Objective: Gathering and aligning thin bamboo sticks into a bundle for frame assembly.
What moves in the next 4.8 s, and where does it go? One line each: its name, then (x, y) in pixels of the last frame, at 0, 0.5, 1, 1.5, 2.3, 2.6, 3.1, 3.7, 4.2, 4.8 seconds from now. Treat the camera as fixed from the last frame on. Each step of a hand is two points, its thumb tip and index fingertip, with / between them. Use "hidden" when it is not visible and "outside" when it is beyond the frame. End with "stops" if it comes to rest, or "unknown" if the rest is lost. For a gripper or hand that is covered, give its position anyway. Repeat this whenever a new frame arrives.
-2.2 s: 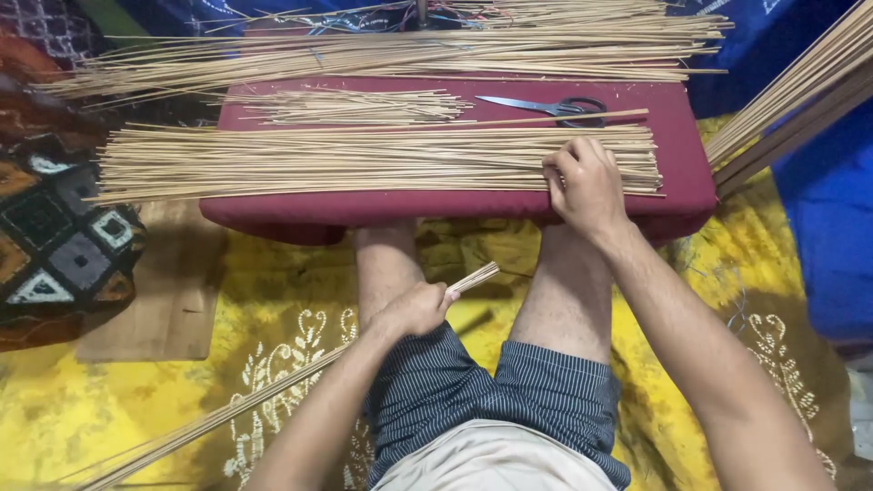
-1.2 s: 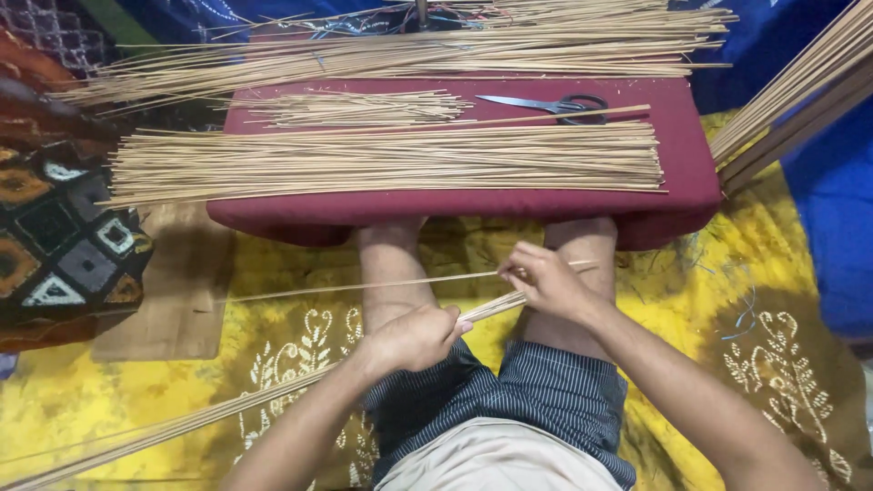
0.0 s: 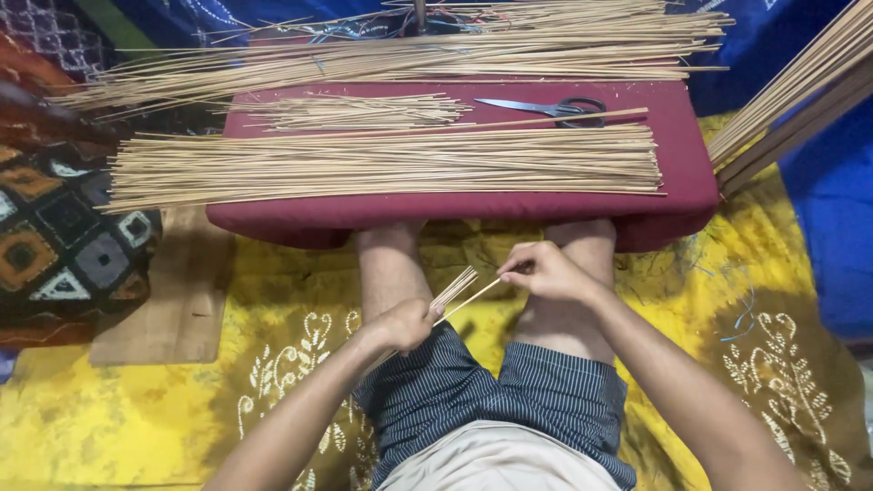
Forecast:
bundle of thin bamboo sticks: (379, 360) (395, 361) (401, 368) (284, 399) (282, 379) (273, 345) (285, 391) (279, 379) (273, 364) (278, 380)
single thin bamboo stick: (447, 314) (462, 300) hidden hidden hidden hidden hidden hidden hidden hidden
left hand: (439, 311)/(425, 338) (463, 293)/(461, 307) (471, 291)/(469, 309) (473, 315)/(454, 324) (479, 309)/(472, 328) (484, 319)/(464, 316) (483, 312)/(472, 328) (483, 323)/(465, 315) (484, 327)/(468, 325) (485, 324)/(467, 329)
right hand: (504, 281)/(500, 276) (502, 262)/(508, 246) (498, 269)/(508, 246) (494, 307)/(496, 248) (502, 304)/(507, 296) (501, 323)/(513, 317) (496, 294)/(506, 289) (495, 308)/(511, 304) (502, 329)/(513, 322) (499, 320)/(515, 310)

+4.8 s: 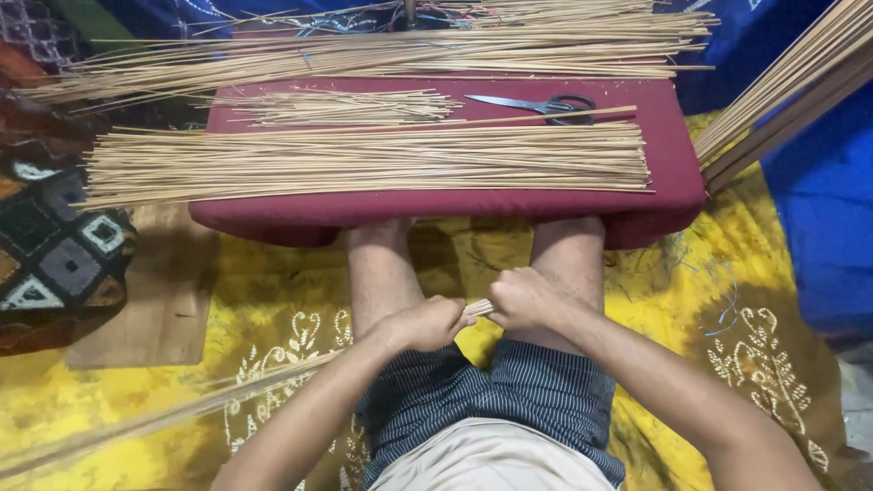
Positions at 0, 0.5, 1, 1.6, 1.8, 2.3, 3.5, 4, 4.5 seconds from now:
bundle of thin bamboo sticks: (266, 382) (273, 394) (266, 375) (259, 356) (265, 384) (272, 380) (269, 387) stops
left hand: (476, 323)/(458, 327) (479, 317)/(458, 336) (478, 328)/(457, 328) (470, 322)/(459, 319) (480, 324)/(458, 323) (457, 319)/(441, 322) (453, 305)/(439, 305) stops
right hand: (490, 318)/(506, 307) (487, 313)/(498, 307) (486, 320)/(504, 321) (486, 327)/(503, 324) (484, 316)/(499, 317) (498, 250)/(489, 268) (534, 179)/(536, 166) (538, 171)/(539, 166) (541, 189)/(537, 189)

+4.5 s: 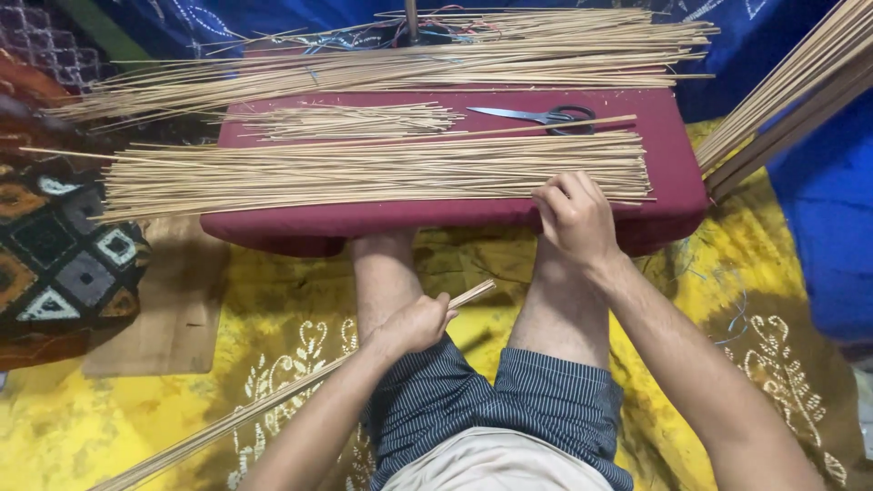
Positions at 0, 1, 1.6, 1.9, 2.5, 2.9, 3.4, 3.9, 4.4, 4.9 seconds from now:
bundle of thin bamboo sticks: (276, 397) (458, 290) (449, 293) (381, 365) (404, 353) (402, 366) (404, 366) (400, 364) (283, 402) (283, 379)
single thin bamboo stick: (307, 173) (459, 309) (446, 319) (447, 321) (463, 306) hidden hidden hidden hidden hidden
left hand: (456, 317)/(443, 317) (455, 307)/(439, 314) (445, 315)/(431, 325) (445, 315)/(431, 326) (465, 295)/(459, 307) (471, 288)/(469, 303) (471, 294)/(471, 309) (472, 291)/(469, 309) (477, 326)/(458, 332) (497, 333)/(475, 339)
right hand: (543, 199)/(539, 199) (468, 321)/(477, 321) (494, 297)/(497, 295) (509, 283)/(504, 278) (503, 274)/(508, 251) (498, 277)/(505, 252) (498, 278)/(506, 251) (496, 278)/(503, 255) (548, 232)/(517, 242) (530, 244)/(469, 273)

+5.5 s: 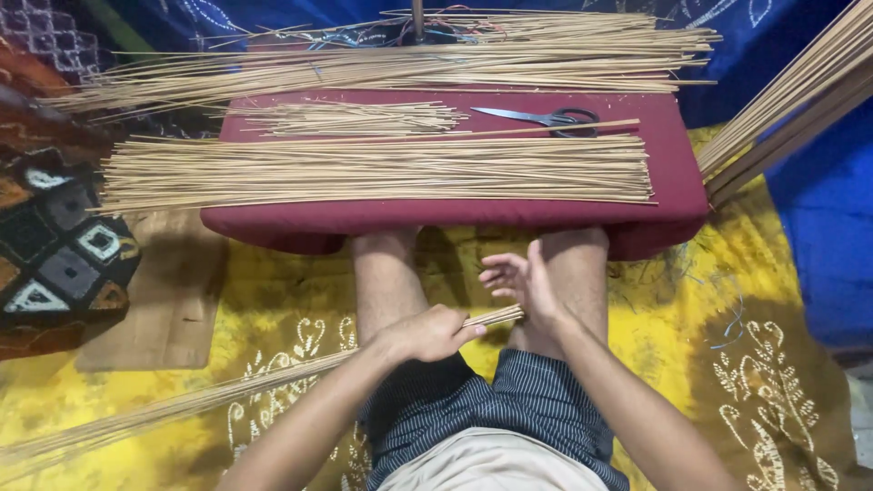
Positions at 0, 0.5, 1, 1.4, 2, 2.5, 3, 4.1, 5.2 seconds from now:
bundle of thin bamboo sticks: (280, 378) (266, 350) (273, 365) (272, 364) (266, 353) (280, 373) (280, 372) (269, 368) (266, 359)
left hand: (486, 332)/(463, 342) (485, 329)/(459, 323) (478, 321)/(462, 322) (482, 322)/(462, 316) (477, 321)/(463, 315) (474, 325)/(455, 324) (469, 325)/(453, 326) (475, 330)/(456, 326) (482, 327)/(462, 323)
right hand: (539, 240)/(485, 260) (485, 333)/(502, 326) (490, 314)/(505, 309) (492, 319)/(506, 317) (491, 321)/(507, 318) (491, 313)/(490, 292) (555, 217)/(502, 247) (491, 326)/(507, 328) (490, 326)/(505, 322)

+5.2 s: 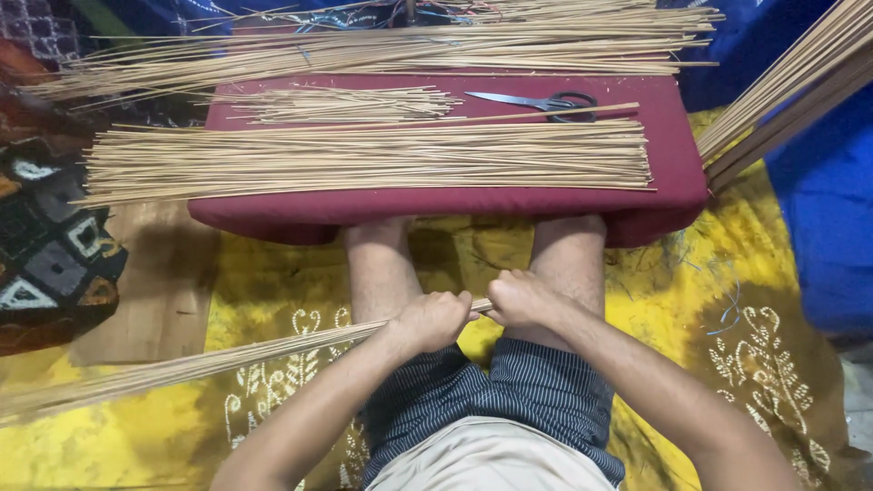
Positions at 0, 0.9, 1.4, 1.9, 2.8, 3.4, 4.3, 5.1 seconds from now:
bundle of thin bamboo sticks: (259, 352) (278, 369) (288, 362) (288, 370) (273, 383) (274, 380) (271, 373) (269, 369)
left hand: (478, 317)/(458, 313) (461, 318)/(447, 320) (484, 320)/(470, 319) (476, 312)/(460, 317) (473, 310)/(461, 321) (488, 311)/(464, 311) (478, 315)/(461, 310) (445, 296)/(430, 298)
right hand: (487, 315)/(501, 310) (551, 203)/(503, 233) (520, 215)/(472, 252) (551, 206)/(495, 236) (494, 288)/(499, 282) (500, 303)/(513, 300) (494, 301)/(505, 296) (486, 244)/(491, 243)

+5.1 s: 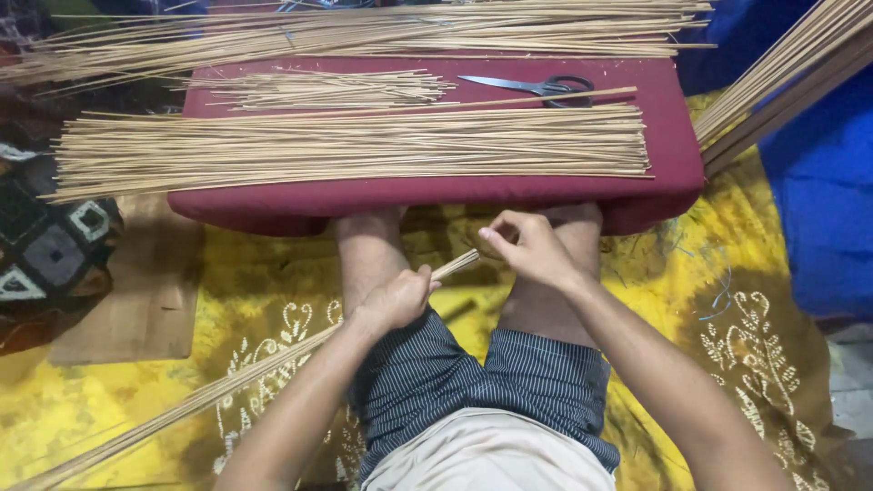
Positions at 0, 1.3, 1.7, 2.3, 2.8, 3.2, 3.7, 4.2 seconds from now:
bundle of thin bamboo sticks: (259, 370) (259, 382) (261, 392) (258, 421) (225, 447) (440, 274) (387, 338) (393, 341)
single thin bamboo stick: hidden (304, 140) (351, 271) (457, 304) (407, 340) (440, 297) (444, 289) hidden
left hand: (439, 289)/(424, 291) (444, 290)/(429, 292) (452, 320)/(435, 319) (455, 285)/(441, 290) (451, 289)/(437, 296) (436, 290)/(428, 304) (442, 279)/(439, 299) (450, 275)/(446, 296)
right hand: (480, 235)/(485, 234) (552, 171)/(552, 168) (506, 238)/(504, 240) (490, 295)/(496, 301) (475, 297)/(476, 301) (491, 270)/(489, 266) (480, 260)/(489, 244) (471, 261)/(478, 243)

